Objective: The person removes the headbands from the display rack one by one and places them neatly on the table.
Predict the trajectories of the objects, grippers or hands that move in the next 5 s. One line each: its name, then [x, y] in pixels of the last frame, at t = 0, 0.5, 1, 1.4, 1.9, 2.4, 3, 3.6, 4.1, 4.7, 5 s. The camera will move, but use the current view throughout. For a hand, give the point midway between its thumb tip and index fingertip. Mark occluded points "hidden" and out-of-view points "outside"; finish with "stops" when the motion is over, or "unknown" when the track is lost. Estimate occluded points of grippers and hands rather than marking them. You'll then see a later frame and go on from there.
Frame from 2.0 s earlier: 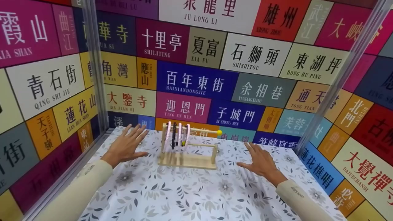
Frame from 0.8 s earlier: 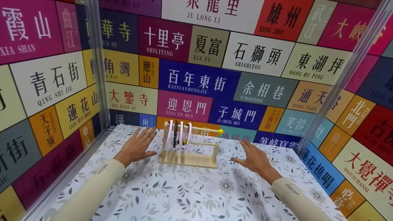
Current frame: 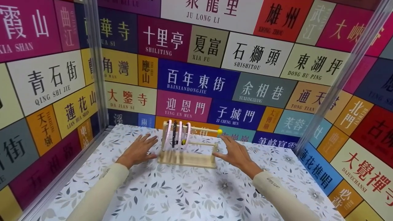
pink toothed headband: [188, 134] [188, 134] [188, 134] [188, 134] [188, 134] [188, 134] [187, 133] [188, 133] [192, 130] [204, 130] [213, 130]
left hand: [162, 145] [163, 149] [164, 152] [166, 153] stops
right hand: [220, 142] [207, 139] [196, 140] [191, 140] [189, 142] [189, 142] [191, 139] [194, 136] [200, 134] [213, 132] [223, 132]

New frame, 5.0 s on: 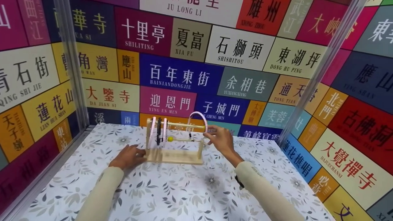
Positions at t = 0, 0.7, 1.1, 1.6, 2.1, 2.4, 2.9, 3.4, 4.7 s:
pink toothed headband: [198, 125] [215, 123] [221, 131] [220, 149] [221, 152] [221, 154] [218, 157] stops
right hand: [208, 127] [227, 125] [234, 133] [233, 147] [235, 152] [235, 154] [235, 155] [233, 151] [193, 134]

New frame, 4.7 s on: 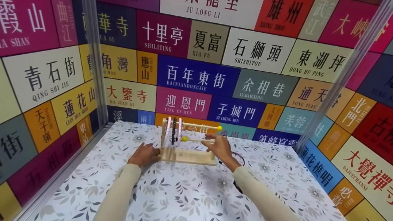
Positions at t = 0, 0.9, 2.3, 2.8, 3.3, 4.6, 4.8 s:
pink toothed headband: [180, 130] [180, 130] [180, 129] [182, 126] [187, 125] [207, 124] [212, 124]
right hand: [207, 135] [186, 134] [185, 132] [188, 130] [194, 127] [218, 125] [223, 126]

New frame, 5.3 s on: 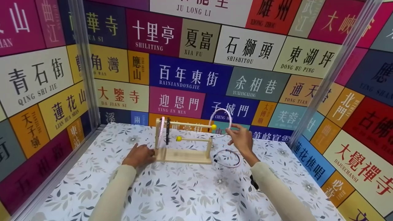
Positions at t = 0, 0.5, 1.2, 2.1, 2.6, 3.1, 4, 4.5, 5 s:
pink toothed headband: [221, 123] [234, 127] [243, 150] [228, 166] stops
right hand: [231, 124] [246, 128] [256, 149] [244, 162] [244, 162] [241, 157] [205, 141] [190, 138] [175, 135]

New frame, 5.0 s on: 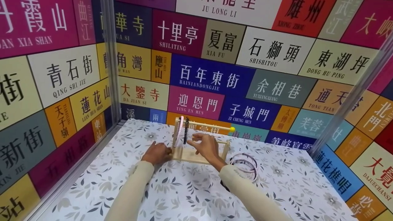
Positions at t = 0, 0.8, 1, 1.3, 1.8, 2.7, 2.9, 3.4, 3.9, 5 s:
black toothed headband: [186, 131] [187, 128] [188, 128] [189, 128] [194, 125] [214, 124] [219, 125] [234, 122] [244, 129] [272, 157]
right hand: [193, 135] [188, 132] [190, 131] [193, 130] [201, 127] [225, 126] [230, 126] [244, 126] [257, 131] [288, 158]

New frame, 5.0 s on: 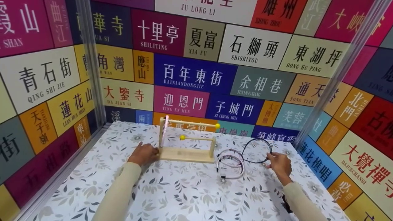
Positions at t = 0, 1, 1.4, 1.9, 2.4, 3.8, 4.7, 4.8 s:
black toothed headband: [257, 151] [257, 160] stops
right hand: [272, 150] [273, 161] [274, 162] [273, 159] [261, 151] [203, 133] [170, 133] [168, 133]

